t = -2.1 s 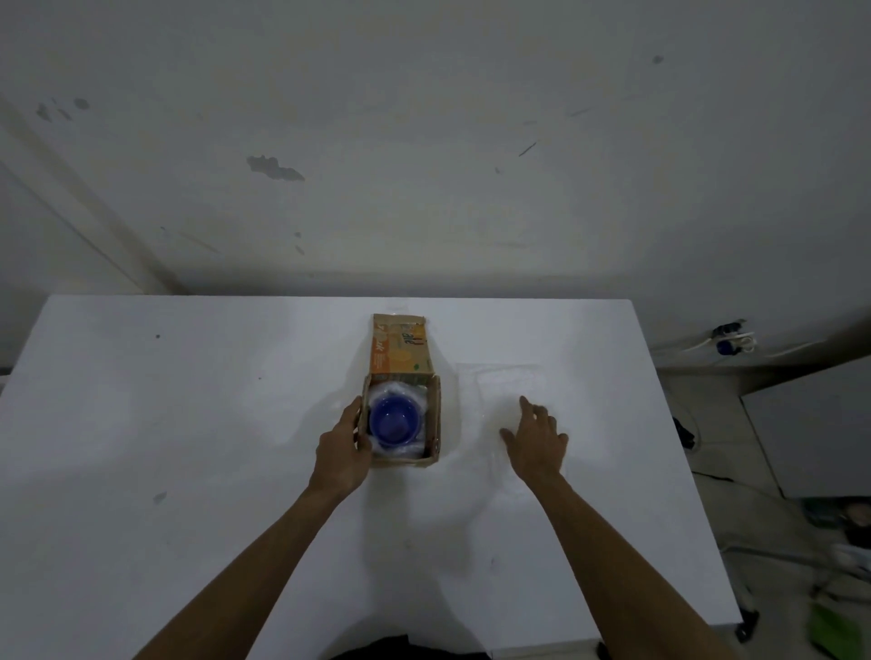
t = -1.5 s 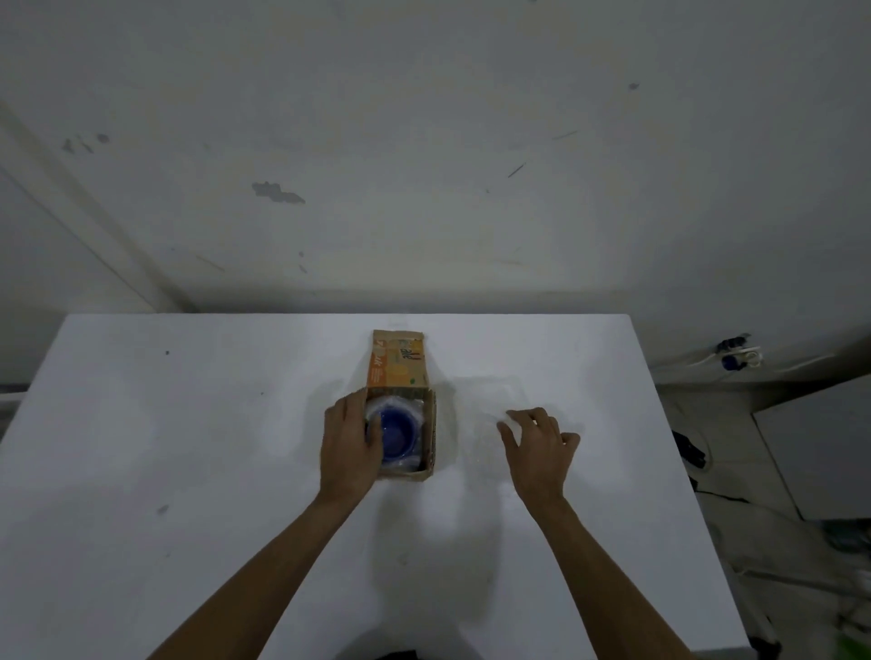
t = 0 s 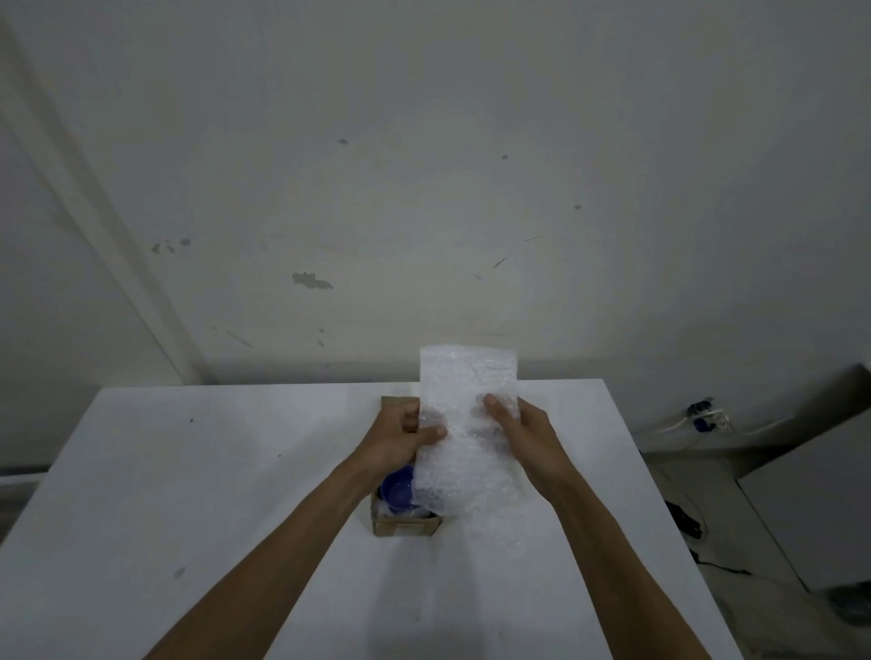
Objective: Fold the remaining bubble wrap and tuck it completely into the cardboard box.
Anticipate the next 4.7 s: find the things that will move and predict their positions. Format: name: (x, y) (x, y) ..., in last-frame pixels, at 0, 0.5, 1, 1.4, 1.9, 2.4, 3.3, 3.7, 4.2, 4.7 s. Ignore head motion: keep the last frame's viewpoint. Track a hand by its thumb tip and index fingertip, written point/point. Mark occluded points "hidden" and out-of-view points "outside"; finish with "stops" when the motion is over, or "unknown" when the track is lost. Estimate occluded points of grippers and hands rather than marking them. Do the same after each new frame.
bubble wrap sheet: (467, 429) (470, 460) (447, 440) (442, 437) (423, 438) (426, 439) (418, 455) (395, 466) (399, 491) (397, 493)
left hand: (446, 429)/(445, 414) (429, 438)/(440, 436) (429, 434)/(420, 416) (424, 433)/(426, 437) (414, 431)/(414, 430) (417, 439)/(418, 423) (376, 458)/(382, 444) (401, 521)/(369, 465) (406, 505)/(381, 467) (399, 493)/(381, 468)
right hand: (487, 401)/(479, 400) (483, 452)/(472, 439) (473, 417)/(474, 410) (460, 430)/(461, 426) (462, 438)/(442, 423) (438, 418)/(431, 420) (422, 446)/(429, 438) (395, 475)/(401, 454) (403, 506)/(402, 488) (399, 493)/(406, 481)

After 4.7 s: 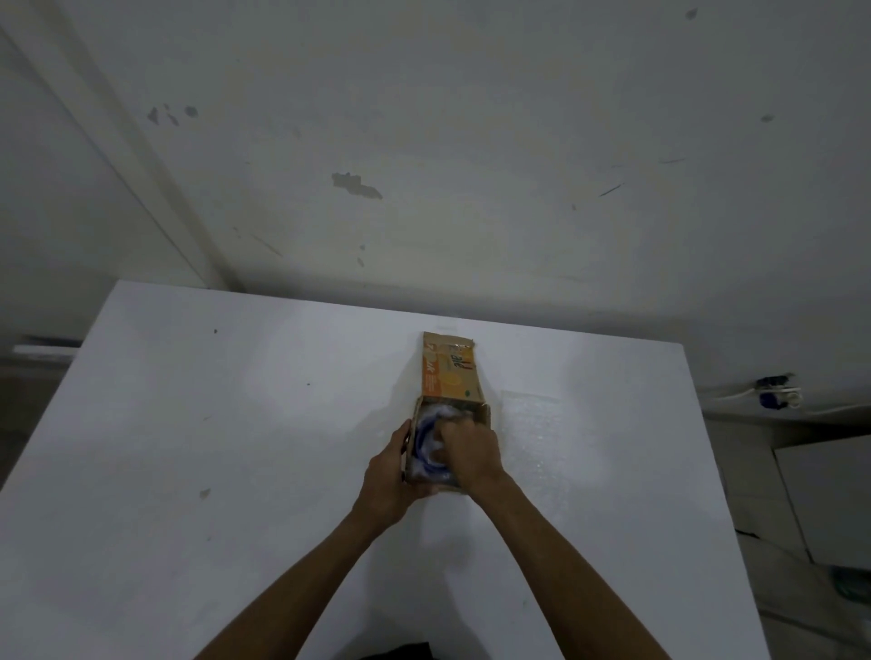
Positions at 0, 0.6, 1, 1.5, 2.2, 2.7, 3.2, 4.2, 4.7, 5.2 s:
bubble wrap sheet: (533, 449) (533, 449) (533, 449) (535, 452) (543, 394) (503, 419) (485, 439) (473, 409) (473, 427) (461, 430)
left hand: (440, 465)/(421, 426) (450, 477)/(430, 426) (477, 484)/(437, 422) (474, 479)/(425, 419) (482, 400)/(469, 387) (480, 442)/(475, 410) (453, 422)/(465, 422) (419, 387)/(433, 398) (456, 410)/(451, 401) (440, 401)/(432, 418)
right hand: (437, 452)/(446, 439) (449, 437)/(446, 438) (542, 440)/(555, 435) (529, 460)/(555, 458) (529, 407)/(546, 389) (519, 405)/(513, 390) (510, 436)/(496, 421) (511, 407)/(509, 394) (496, 403)/(499, 386) (473, 419)/(476, 407)

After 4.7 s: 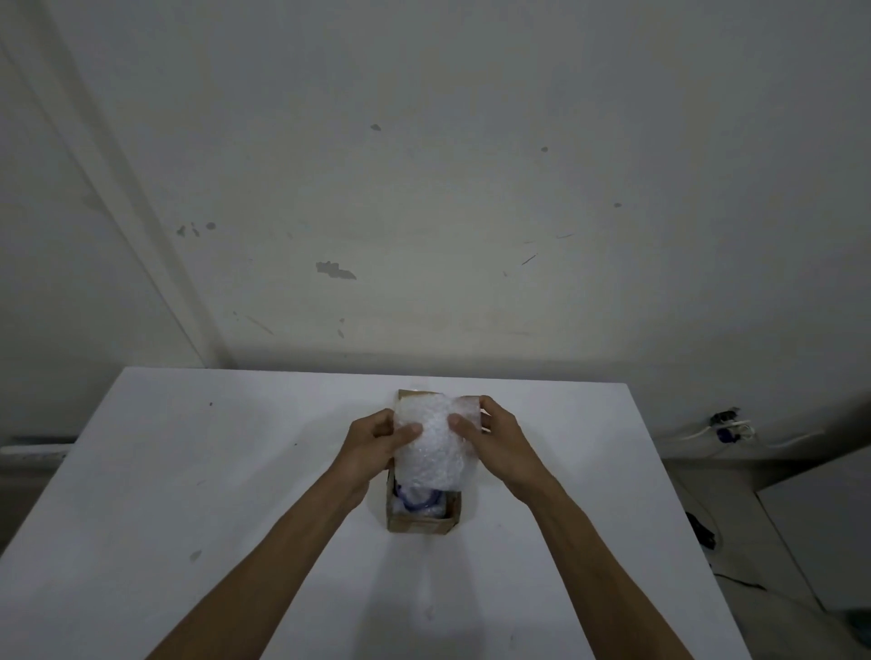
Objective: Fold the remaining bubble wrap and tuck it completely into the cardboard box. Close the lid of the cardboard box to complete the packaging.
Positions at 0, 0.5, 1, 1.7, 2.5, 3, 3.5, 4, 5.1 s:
bubble wrap sheet: (435, 441) (430, 455) (422, 481) stops
left hand: (420, 427)/(417, 424) (410, 430)/(405, 448) (408, 482)/(402, 464) (390, 495)/(393, 477) (397, 515)/(392, 476) (401, 529)/(396, 479) (407, 495)/(405, 454) (397, 496)/(389, 480) (391, 489)/(396, 479)
right hand: (451, 417)/(454, 406) (439, 442)/(442, 436) (436, 470)/(445, 467) (438, 515)/(439, 483) (444, 493)/(447, 479) (440, 488)/(441, 467) (422, 496)/(435, 453) (430, 500)/(439, 461) (448, 419)/(448, 413)

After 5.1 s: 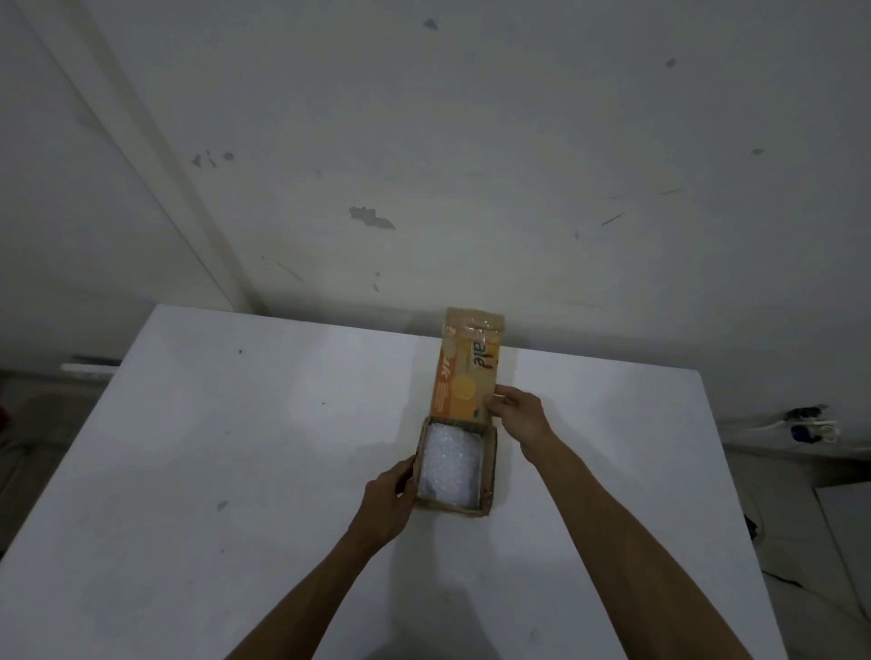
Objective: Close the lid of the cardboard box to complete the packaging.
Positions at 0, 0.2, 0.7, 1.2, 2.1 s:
right hand: (487, 401)/(488, 393) (493, 423)/(488, 411) (470, 500)/(478, 459) (442, 524)/(477, 469) (449, 534)/(478, 477)

